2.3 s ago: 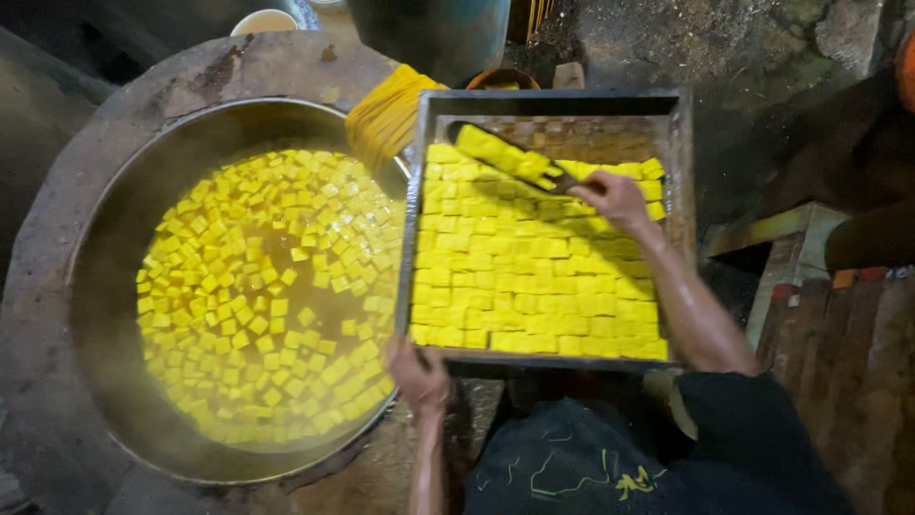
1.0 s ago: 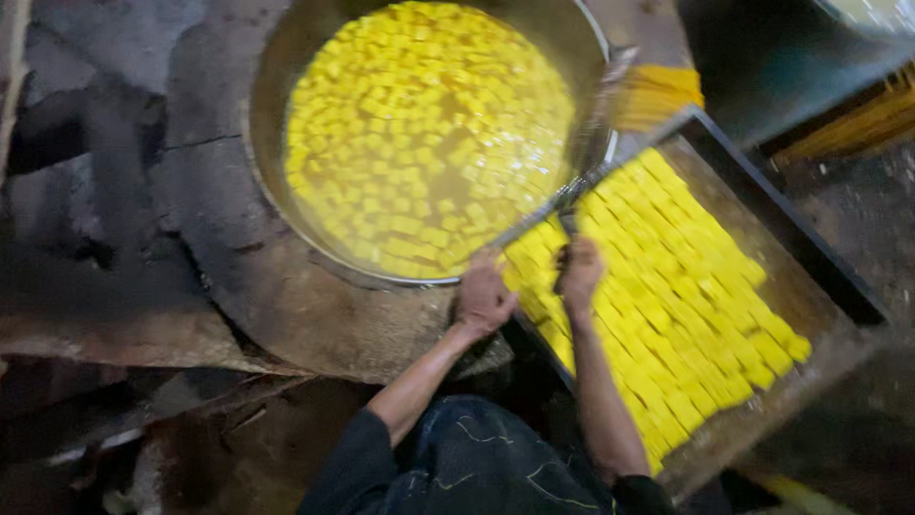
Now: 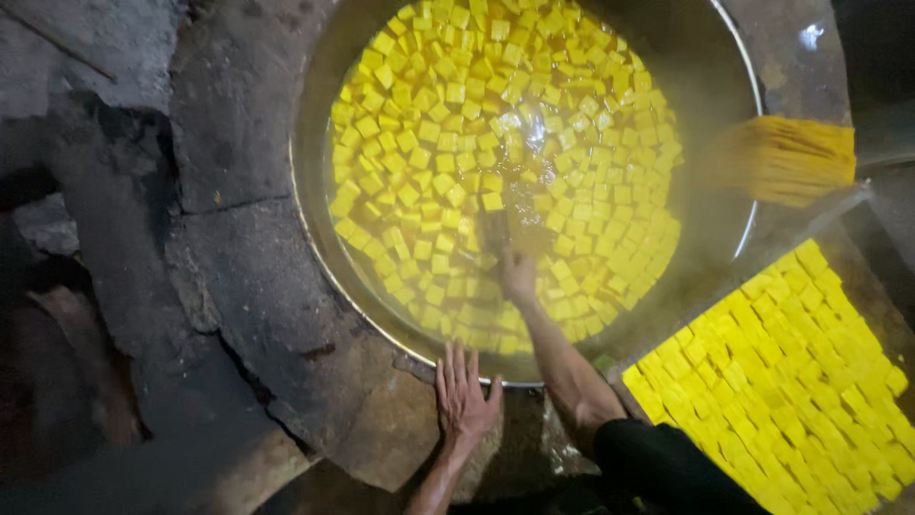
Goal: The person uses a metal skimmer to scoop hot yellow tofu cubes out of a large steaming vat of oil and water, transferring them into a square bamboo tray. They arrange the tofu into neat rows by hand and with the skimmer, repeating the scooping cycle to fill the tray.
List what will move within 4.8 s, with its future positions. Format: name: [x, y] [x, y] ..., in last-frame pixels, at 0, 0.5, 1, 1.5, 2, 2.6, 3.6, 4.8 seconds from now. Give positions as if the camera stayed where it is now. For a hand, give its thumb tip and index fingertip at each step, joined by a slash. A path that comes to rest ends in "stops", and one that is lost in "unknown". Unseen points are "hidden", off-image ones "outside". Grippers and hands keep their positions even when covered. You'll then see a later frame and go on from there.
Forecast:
metal slotted skimmer: [499, 237] [515, 113] [773, 308] outside outside outside [493, 253] [506, 225]
row of yellow tofu cubes: hidden [506, 44] [797, 247] outside outside hidden hidden hidden
left hand: [498, 380]/[470, 351] [489, 374]/[464, 345] [479, 353]/[464, 333] [587, 367]/[579, 346] [873, 413]/[888, 394] [837, 487]/[845, 470] [482, 348]/[457, 323] [478, 354]/[457, 332]
right hand: [497, 235]/[497, 247] [524, 160]/[519, 166] [784, 365]/[772, 362] outside outside outside [498, 265]/[497, 285] [502, 234]/[495, 249]

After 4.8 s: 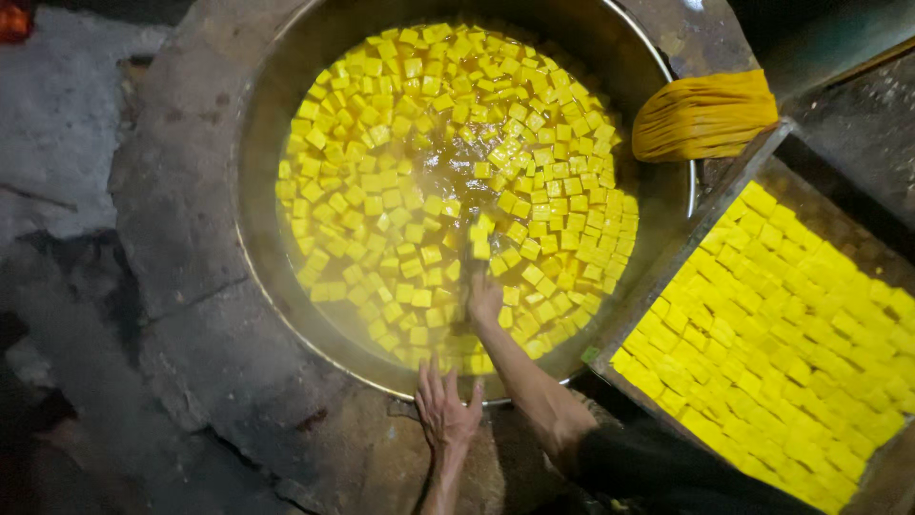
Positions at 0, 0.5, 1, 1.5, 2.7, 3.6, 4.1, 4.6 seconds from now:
metal slotted skimmer: [475, 250] [586, 173] [831, 225] [821, 210] [774, 162] [422, 213] [474, 235] [447, 171]
row of yellow tofu cubes: [480, 236] [600, 122] [811, 189] [783, 204] stops
row of yellow tofu cubes: hidden hidden hidden hidden hidden [412, 180] [473, 227] [432, 148]
left hand: [478, 384]/[453, 368] [463, 378]/[439, 361] [659, 370]/[649, 334] [645, 365]/[635, 329] [648, 355]/[635, 319] [491, 370]/[467, 349] stops
right hand: [473, 260]/[471, 275] [572, 213]/[573, 215] [863, 269]/[866, 272] [832, 258]/[846, 253] [762, 252]/[735, 264] [430, 230]/[437, 244] [486, 261]/[497, 265] [465, 195]/[473, 202]

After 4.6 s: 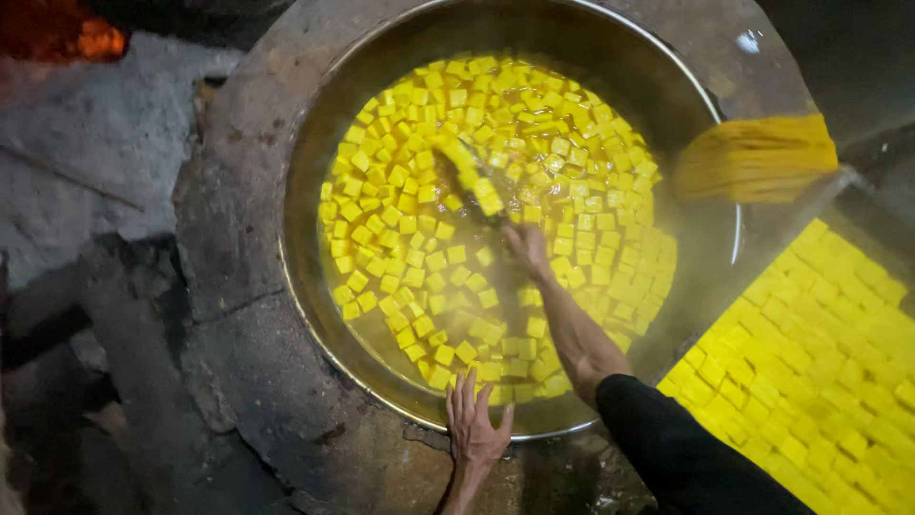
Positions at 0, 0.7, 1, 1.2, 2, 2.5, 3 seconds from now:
metal slotted skimmer: [483, 197] [810, 294] outside outside outside [826, 293] [531, 239]
row of yellow tofu cubes: [470, 175] [801, 247] outside outside outside hidden hidden
left hand: [509, 406]/[489, 382] [493, 388]/[479, 371] [520, 424]/[508, 409] [547, 455]/[536, 442] [573, 472]/[556, 463] [497, 417]/[474, 399] [505, 415]/[477, 399]
right hand: [500, 223]/[507, 229] [844, 355]/[836, 350] outside outside outside [821, 365]/[817, 356] [543, 262]/[546, 283]

